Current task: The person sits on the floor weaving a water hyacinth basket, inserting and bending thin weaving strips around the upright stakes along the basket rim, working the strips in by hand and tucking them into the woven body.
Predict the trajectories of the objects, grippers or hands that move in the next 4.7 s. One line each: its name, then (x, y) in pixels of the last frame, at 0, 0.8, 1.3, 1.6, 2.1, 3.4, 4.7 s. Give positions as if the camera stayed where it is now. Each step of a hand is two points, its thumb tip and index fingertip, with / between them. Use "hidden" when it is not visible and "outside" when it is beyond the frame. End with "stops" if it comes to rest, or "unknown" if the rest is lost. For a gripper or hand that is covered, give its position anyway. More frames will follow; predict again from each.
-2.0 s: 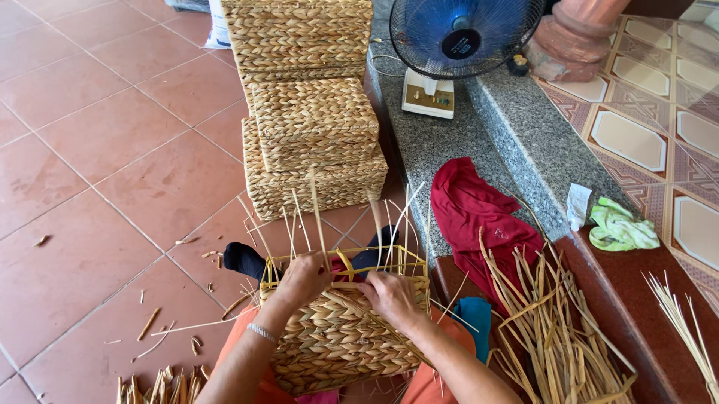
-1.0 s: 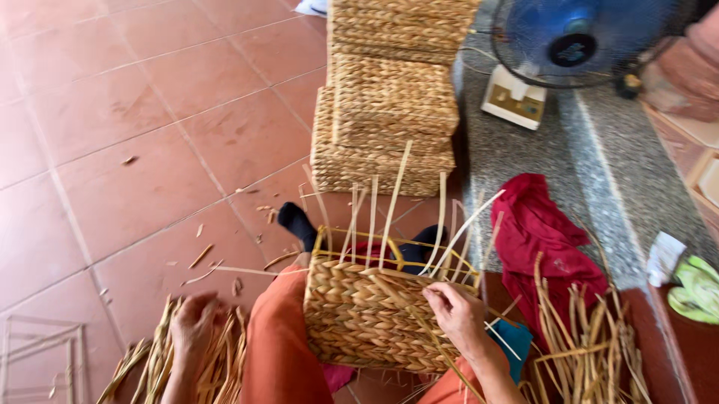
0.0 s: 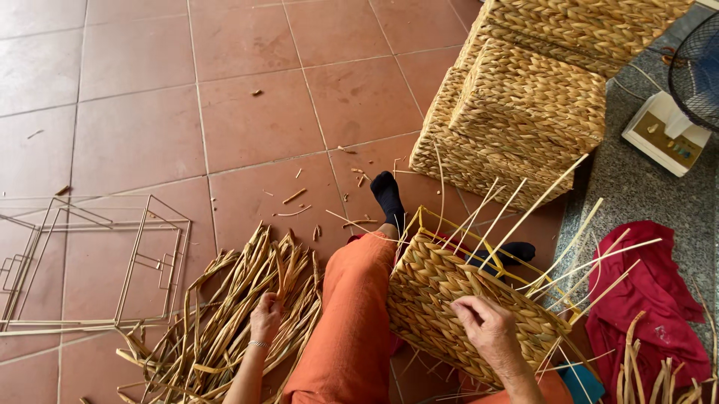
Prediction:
unfinished woven basket with yellow wire frame: (466, 311) (429, 292) (427, 294) (425, 294) (425, 296) (427, 291) (421, 288)
dried water hyacinth strand: (281, 281) (456, 329) (638, 392) (401, 287) (412, 302) (532, 267) (486, 220)
dried water hyacinth strand: (292, 275) (431, 326) (450, 365) stops
left hand: (283, 287)/(286, 286) (364, 313)/(365, 306) (435, 253)/(436, 238) (425, 259)/(428, 257) (426, 267)/(433, 262) (449, 252)/(451, 247) (432, 260)/(434, 254)
right hand: (454, 306)/(455, 303) (546, 309)/(534, 292) (536, 309)/(545, 306) (447, 265)/(456, 265) (442, 263)/(451, 267) (459, 270)/(462, 263) (457, 250)/(446, 247)

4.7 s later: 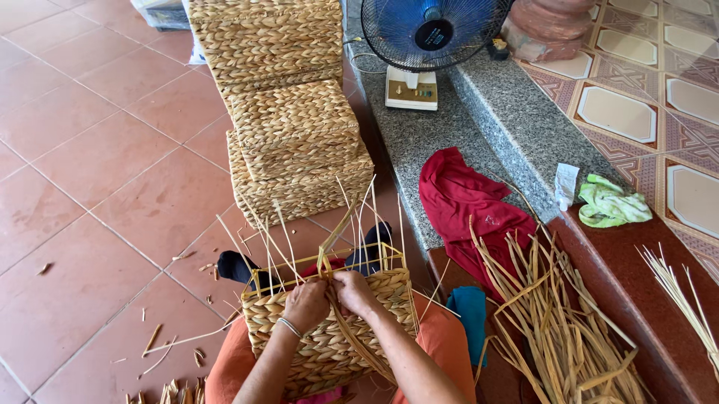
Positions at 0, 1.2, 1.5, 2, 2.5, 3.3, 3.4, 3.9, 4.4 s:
dried water hyacinth strand: (336, 232) (265, 282) (307, 294) (292, 295) (300, 285) (344, 285) (358, 289) (394, 292) (393, 313)
left hand: (324, 295)/(323, 288) (304, 279)/(306, 277) (317, 288)/(316, 281) (255, 311)/(246, 298) (258, 300)/(251, 299) (249, 304)/(244, 302) (248, 303)/(242, 302) (245, 316)/(221, 307) (352, 280)/(341, 286)
right hand: (328, 275)/(319, 279) (340, 276)/(338, 278) (342, 272)/(347, 269) (358, 269)/(363, 265) (338, 278)/(343, 281) (353, 281)/(352, 288) (378, 280)/(370, 286) (442, 279)/(439, 276) (343, 346)/(356, 317)

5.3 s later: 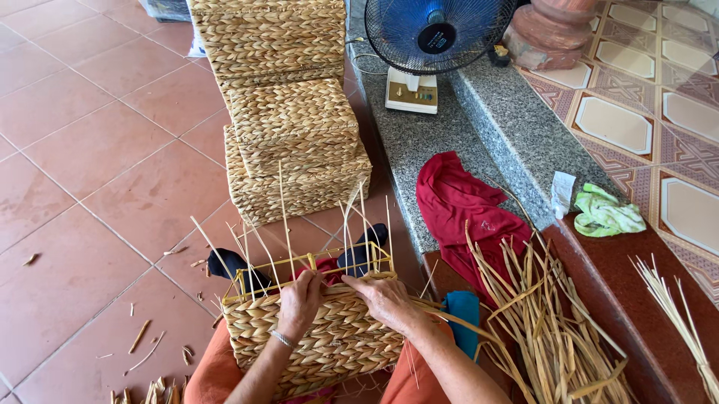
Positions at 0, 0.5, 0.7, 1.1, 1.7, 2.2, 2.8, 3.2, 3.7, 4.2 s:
dried water hyacinth strand: (421, 305) (426, 265) hidden hidden hidden hidden hidden hidden hidden hidden
left hand: (324, 275)/(324, 276) (336, 309)/(333, 289) (337, 291)/(335, 276) (326, 298)/(324, 290) (331, 276)/(328, 269) (332, 275)/(330, 262) (340, 278)/(350, 267) (351, 279)/(348, 277) (336, 294)/(338, 286) (347, 269)/(341, 272)
right hand: (366, 293)/(346, 275) (341, 284)/(338, 279) (365, 272)/(366, 275) (341, 285)/(353, 273) (347, 315)/(365, 302) (362, 294)/(369, 290) (372, 264)/(379, 263) (376, 268)/(382, 268) (353, 277)/(368, 275) (361, 301)/(373, 290)

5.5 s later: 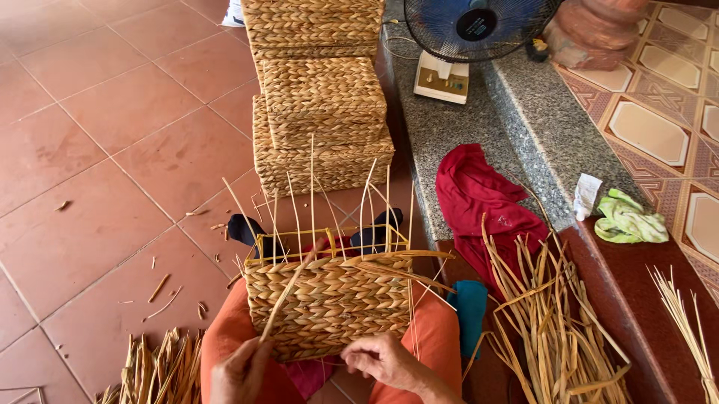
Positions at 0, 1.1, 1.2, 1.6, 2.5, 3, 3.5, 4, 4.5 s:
dried water hyacinth strand: (286, 292) (595, 264) (518, 263) (338, 290) (378, 254) (430, 262) hidden hidden hidden
left hand: (265, 348)/(263, 341) (336, 277)/(333, 262) (340, 257)/(336, 241) (343, 270)/(342, 265) (349, 245)/(352, 235) (352, 265)/(362, 245) (362, 254)/(360, 242) (355, 269)/(356, 266) (364, 247)/(352, 217)
right hand: (346, 357)/(342, 358) (511, 220)/(521, 219) (442, 234)/(449, 235) (358, 259)/(371, 257) (384, 279)/(389, 264) (403, 253)/(400, 249) (409, 245)/(408, 246) (366, 254)/(379, 247) (381, 267)/(392, 249)

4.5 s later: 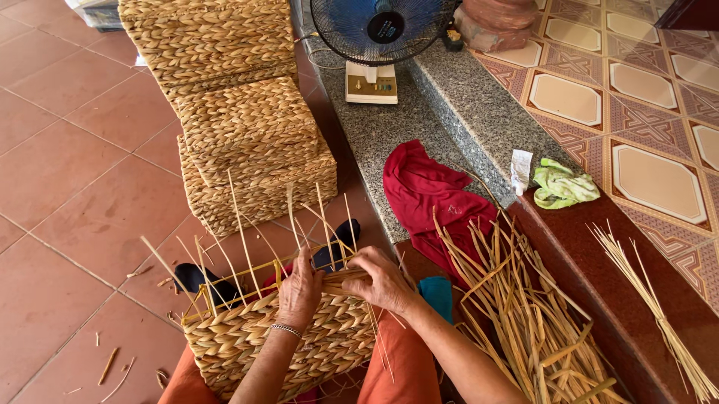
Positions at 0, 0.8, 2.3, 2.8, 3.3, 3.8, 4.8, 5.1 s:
left hand: (323, 269)/(304, 243) (324, 283)/(330, 265) (333, 262)/(320, 243) (323, 272)/(328, 252) (341, 291)/(343, 262) (338, 278)/(335, 270) (335, 293)/(334, 289) (331, 264)/(329, 267)
right hand: (343, 287)/(350, 265) (356, 257)/(357, 260) (349, 272)/(363, 270) (359, 290)/(361, 280) (351, 269)/(349, 265) (356, 266)/(361, 257) (342, 267)/(358, 260) (354, 268)/(361, 269)

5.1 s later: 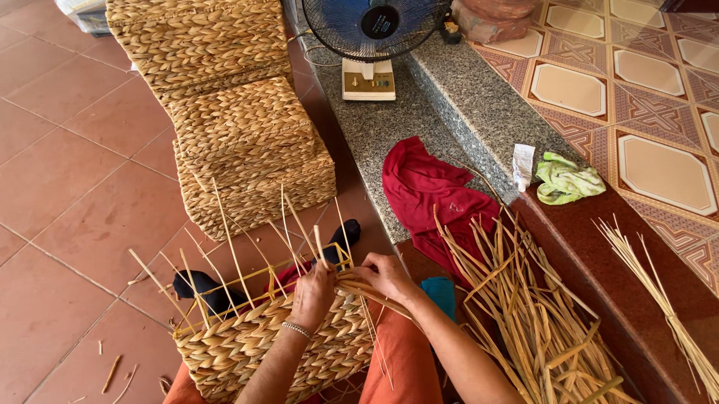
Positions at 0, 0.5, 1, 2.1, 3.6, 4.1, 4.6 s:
left hand: (331, 267)/(329, 270) (331, 264)/(321, 241) (339, 289)/(347, 266) (344, 267)/(336, 263) (352, 284)/(341, 265) (282, 273)/(297, 272) (274, 302)/(285, 299)
right hand: (355, 271)/(362, 271) (381, 295)/(382, 281) (422, 274)/(418, 272) (357, 277)/(360, 278) (334, 254)/(343, 252) (347, 260)/(342, 254) (351, 263)/(348, 260)

